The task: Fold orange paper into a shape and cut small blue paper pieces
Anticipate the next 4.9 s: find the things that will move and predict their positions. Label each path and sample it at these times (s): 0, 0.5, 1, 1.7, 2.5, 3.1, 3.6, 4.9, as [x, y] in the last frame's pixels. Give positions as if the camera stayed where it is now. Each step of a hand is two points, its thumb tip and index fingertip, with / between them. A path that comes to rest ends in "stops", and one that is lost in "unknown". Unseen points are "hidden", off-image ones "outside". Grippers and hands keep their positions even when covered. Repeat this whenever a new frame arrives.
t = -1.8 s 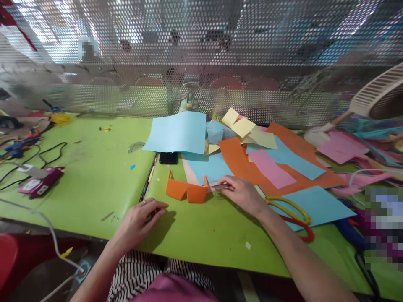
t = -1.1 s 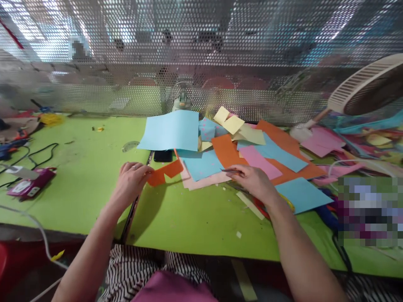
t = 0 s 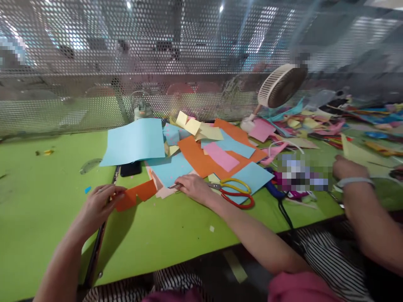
metal tweezers: [177, 185] [180, 184] [178, 179] [184, 160] [198, 151] [209, 163] [191, 187] [206, 174]
pale pink paper sheets: [165, 189] [169, 187] [167, 183] [166, 165] [170, 157] [175, 176] [171, 197] [174, 193]
left hand: [123, 195]/[126, 193] [119, 186]/[124, 179] [160, 185]/[159, 183] [158, 168]/[160, 158] [142, 171]/[144, 170] [138, 173]/[142, 171] [140, 174]/[143, 175] [140, 182]/[142, 182]
right hand: [175, 189]/[175, 183] [181, 183]/[179, 183] [177, 181]/[180, 177] [181, 161]/[182, 165] [189, 153]/[194, 157] [201, 164]/[202, 164] [186, 197]/[183, 183] [203, 174]/[205, 171]

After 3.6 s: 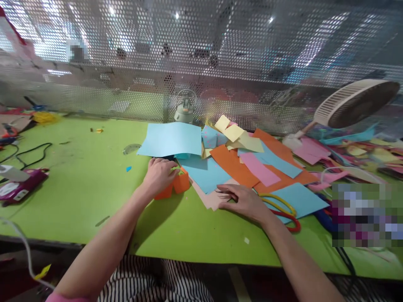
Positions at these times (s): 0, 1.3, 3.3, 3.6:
orange paper glasses: [173, 185] [174, 184] [173, 179] [163, 180]
pale yellow paper sheet: hidden hidden [273, 117] [196, 190]
metal tweezers: [225, 193] [241, 184] [290, 133] [210, 186]
pale pink paper sheets: [213, 196] [221, 193] stops
orange paper sheet: [232, 165] [230, 164] [219, 170] [219, 170]
left hand: [177, 168]/[177, 169] [177, 175]/[176, 175] [174, 170]/[177, 174] [167, 170]/[168, 172]
right hand: [219, 202]/[216, 187] [238, 184]/[239, 181] [280, 121]/[292, 128] [204, 190]/[208, 189]

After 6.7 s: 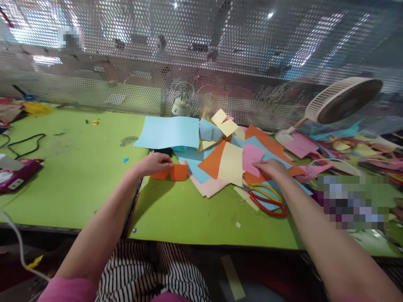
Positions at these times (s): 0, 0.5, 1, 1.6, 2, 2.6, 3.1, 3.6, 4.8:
light blue paper strip: [277, 193] [277, 193] [280, 192] [277, 191] [278, 188] [282, 191] [288, 193] hidden [225, 203]
metal tweezers: [259, 163] [272, 170] [289, 179] [294, 174] [300, 168] [301, 177] hidden hidden [229, 166]
left hand: [172, 165]/[170, 167] [174, 166]/[169, 170] [172, 166]/[169, 169] [170, 163]/[167, 166] [170, 164]/[167, 167] [170, 164]/[168, 167] [170, 165]/[168, 167] [169, 164]/[168, 167] [207, 197]/[200, 197]

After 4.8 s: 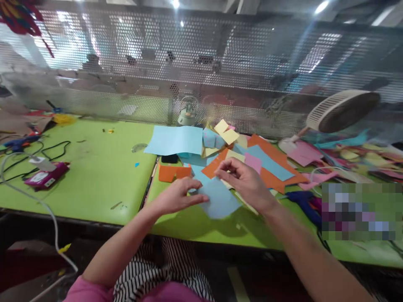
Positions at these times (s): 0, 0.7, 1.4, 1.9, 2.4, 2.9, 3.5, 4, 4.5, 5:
light blue paper strip: [217, 197] [191, 223] [191, 208] [187, 213] [186, 201] [190, 198] [190, 201] [189, 187] stops
left hand: [208, 197]/[201, 198] [176, 239]/[192, 230] [183, 232]/[187, 231] [183, 242]/[185, 242] [178, 223]/[177, 225] [181, 223]/[178, 222] [188, 238]/[189, 239] [188, 217]/[189, 220] [188, 216]/[188, 220] [187, 217]/[186, 221]
right hand: [216, 168]/[219, 171] [214, 272]/[203, 228] [205, 233]/[199, 231] [205, 242]/[201, 241] [196, 221]/[199, 225] [197, 222]/[198, 227] [198, 202]/[199, 198] [198, 221]/[197, 213] [203, 214]/[209, 219] [219, 228]/[220, 228]

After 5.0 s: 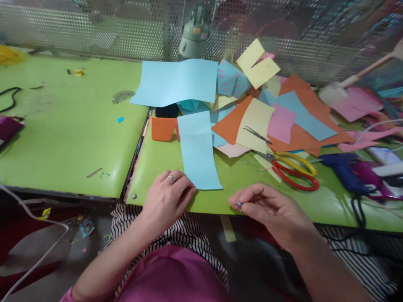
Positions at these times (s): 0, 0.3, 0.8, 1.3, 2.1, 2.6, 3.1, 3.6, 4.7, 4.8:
left hand: [194, 186]/[191, 190] [194, 187]/[192, 189] [193, 187]/[191, 190] [191, 184]/[190, 187] [188, 184]/[194, 181] [202, 208]/[206, 188] [207, 211]/[208, 191] [206, 213]/[208, 191] [218, 218]/[205, 187] [218, 217]/[205, 186]
right hand: [240, 204]/[240, 201] [240, 204]/[250, 204] [239, 218]/[242, 221] [213, 186]/[215, 189] [212, 185]/[216, 189] [213, 184]/[217, 189] [217, 183]/[219, 185] [220, 207]/[214, 192] [215, 204]/[208, 187] [214, 205]/[208, 187]

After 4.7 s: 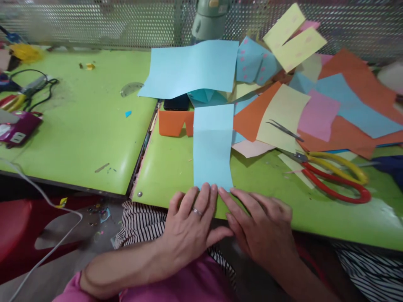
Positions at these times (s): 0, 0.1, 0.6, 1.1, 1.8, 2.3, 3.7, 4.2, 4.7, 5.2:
light blue paper strip: [213, 148] [212, 147] [213, 148] [204, 156] [205, 159] [186, 154] [208, 167] [213, 178] [250, 185] [258, 188]
left hand: [230, 226]/[216, 190] [231, 225]/[216, 188] [199, 219]/[190, 190] [216, 221]/[210, 189] [199, 223]/[201, 198] [180, 216]/[182, 190] [196, 217]/[202, 203] [218, 213]/[222, 210] [260, 163]/[250, 178] [283, 150]/[284, 118]
right hand: [227, 209]/[219, 189] [226, 210]/[219, 189] [236, 206]/[233, 188] [215, 217]/[214, 190] [211, 230]/[212, 197] [219, 217]/[224, 196] [233, 215]/[239, 197] [248, 216]/[244, 219] [278, 186]/[263, 191] unknown

